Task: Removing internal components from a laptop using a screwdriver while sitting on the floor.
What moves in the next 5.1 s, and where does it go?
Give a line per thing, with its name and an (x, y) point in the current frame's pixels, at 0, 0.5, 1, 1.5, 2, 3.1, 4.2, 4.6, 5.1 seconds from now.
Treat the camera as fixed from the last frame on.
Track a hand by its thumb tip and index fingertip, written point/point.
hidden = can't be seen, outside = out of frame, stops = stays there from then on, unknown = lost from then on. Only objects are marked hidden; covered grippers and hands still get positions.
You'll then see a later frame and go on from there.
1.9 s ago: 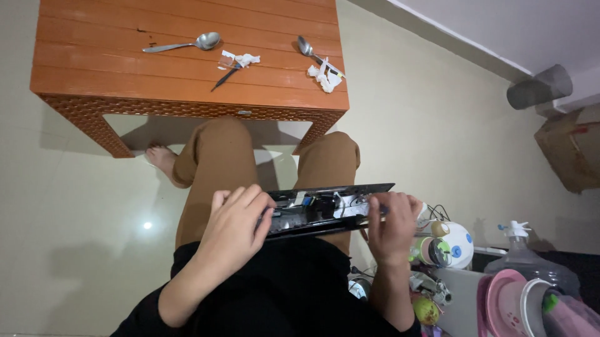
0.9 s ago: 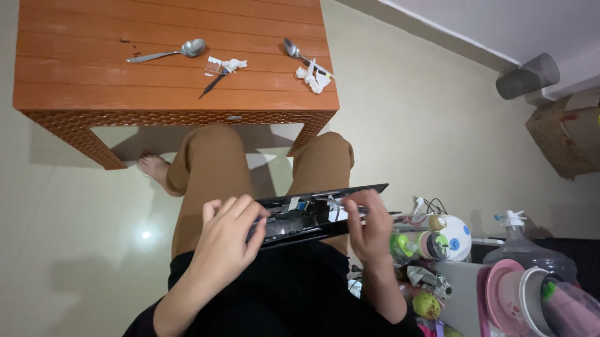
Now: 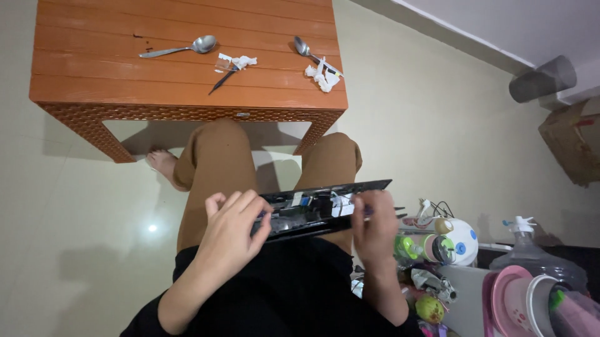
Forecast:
partly opened black laptop: (311, 212) (310, 211) (314, 208) (309, 210) (298, 212) (294, 215) (251, 209) (250, 209) (257, 209)
screwdriver with clear purple handle: (358, 208) (331, 212) (338, 210) (365, 206) (316, 215) (306, 210) (264, 206) (264, 204) (267, 187)
small screwdriver with purple handle: (262, 218) (268, 217) (269, 214) (260, 216) (250, 219) (248, 224) (207, 227) (208, 226) (217, 226)
left hand: (265, 217)/(267, 214) (271, 220)/(275, 214) (274, 217)/(275, 213) (265, 215)/(264, 215) (257, 220)/(256, 218) (254, 223)/(253, 224) (215, 228)/(213, 225) (214, 229)/(212, 225) (226, 229)/(221, 227)
right hand: (356, 198)/(356, 199) (334, 212)/(334, 212) (340, 209)/(337, 209) (368, 193)/(368, 195) (316, 218)/(313, 214) (307, 214)/(305, 210) (265, 211)/(262, 207) (266, 204)/(263, 202) (271, 183)/(270, 186)

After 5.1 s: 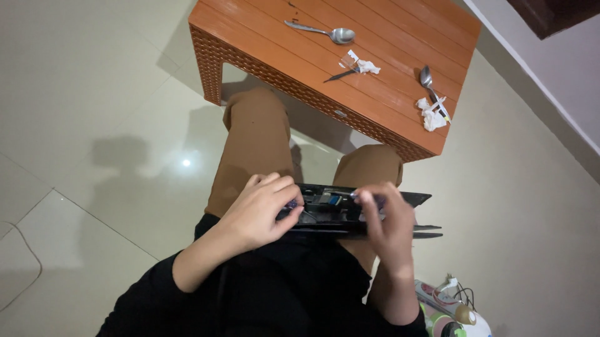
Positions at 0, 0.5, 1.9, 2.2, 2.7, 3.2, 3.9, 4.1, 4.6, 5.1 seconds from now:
screwdriver with clear purple handle: (356, 195) (366, 196) (347, 221) (349, 224) (352, 219) (367, 199) (359, 201) (356, 193) (395, 214) (369, 216)
right hand: (362, 193)/(358, 194) (379, 193)/(368, 194) (348, 227)/(346, 221) (349, 230)/(352, 225) (352, 231)/(354, 218) (377, 192)/(363, 197) (364, 203)/(356, 200) (362, 188)/(351, 190) (416, 214)/(392, 212) (373, 220)/(368, 216)

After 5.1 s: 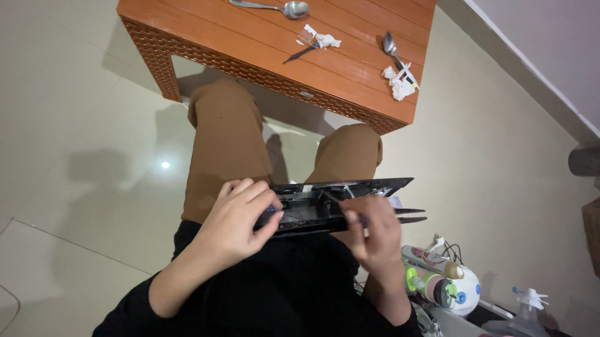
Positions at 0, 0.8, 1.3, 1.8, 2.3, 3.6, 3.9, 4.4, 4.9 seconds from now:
partly opened black laptop: (320, 206) (320, 206) (323, 206) (324, 207) (323, 214) (331, 223) stops
screwdriver with clear purple handle: (345, 207) (363, 205) (356, 205) (355, 176) (363, 186) (362, 206) (363, 197) (360, 212) (358, 204)
small screwdriver with purple handle: (271, 211) (271, 209) (277, 206) (278, 204) (292, 199) (305, 208) stops
left hand: (278, 217)/(277, 211) (279, 215)/(275, 211) (279, 216)/(279, 208) (278, 212)/(283, 205) (287, 203)/(290, 197) (296, 230)/(307, 207) (298, 229)/(305, 206) stops
right hand: (349, 210)/(344, 206) (369, 203)/(357, 198) (357, 213)/(351, 205) (360, 172)/(355, 169) (374, 180)/(361, 182) (366, 209)/(362, 207) (370, 192)/(362, 195) (358, 220)/(358, 211) (358, 208)/(358, 207)

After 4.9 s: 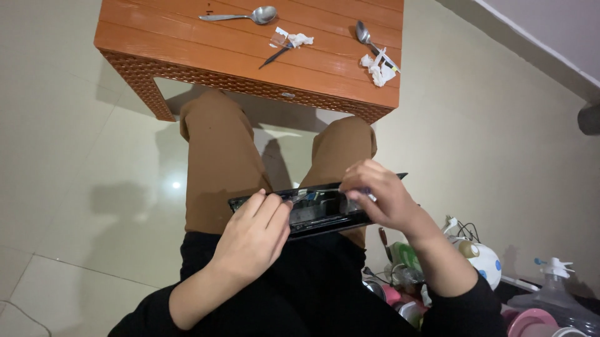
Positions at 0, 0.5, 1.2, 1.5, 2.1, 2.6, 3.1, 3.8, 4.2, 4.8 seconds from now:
partly opened black laptop: (320, 210) (320, 208) (325, 214) stops
screwdriver with clear purple handle: (345, 191) (348, 179) (349, 195) (351, 209) (357, 192) (361, 185) (361, 189) (363, 181) (361, 178) (369, 190)
right hand: (345, 195)/(346, 194) (356, 173)/(349, 180) (352, 199)/(351, 199) (352, 217)/(351, 211) (362, 192)/(358, 193) (369, 179)/(359, 187) (369, 186)/(360, 191) (374, 171)/(359, 181) (372, 167)/(359, 176) (374, 188)/(367, 187)

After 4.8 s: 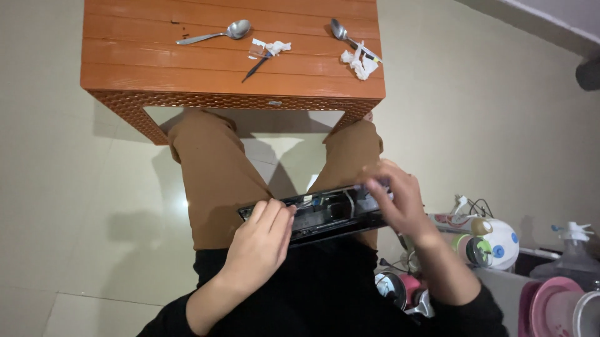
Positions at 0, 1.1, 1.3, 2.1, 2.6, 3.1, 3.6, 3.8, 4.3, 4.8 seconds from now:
screwdriver with clear purple handle: (362, 185) (352, 235) (350, 232) stops
right hand: (366, 183)/(360, 183) (357, 247)/(355, 239) (354, 241)/(351, 234) stops

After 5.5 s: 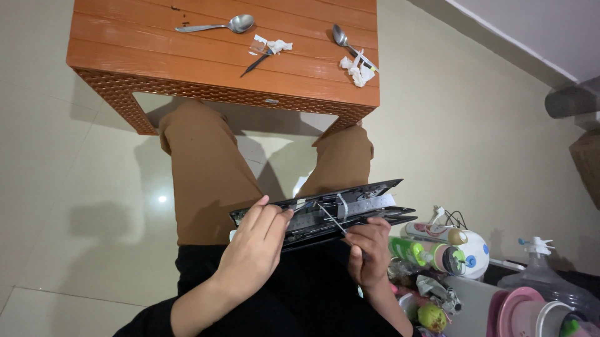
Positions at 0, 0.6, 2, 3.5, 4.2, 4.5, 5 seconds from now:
right hand: (351, 243)/(347, 238) (352, 243)/(346, 238) (351, 243)/(347, 238) (349, 238)/(346, 232) (348, 237)/(346, 228) (348, 234)/(348, 224) (349, 232)/(348, 223)

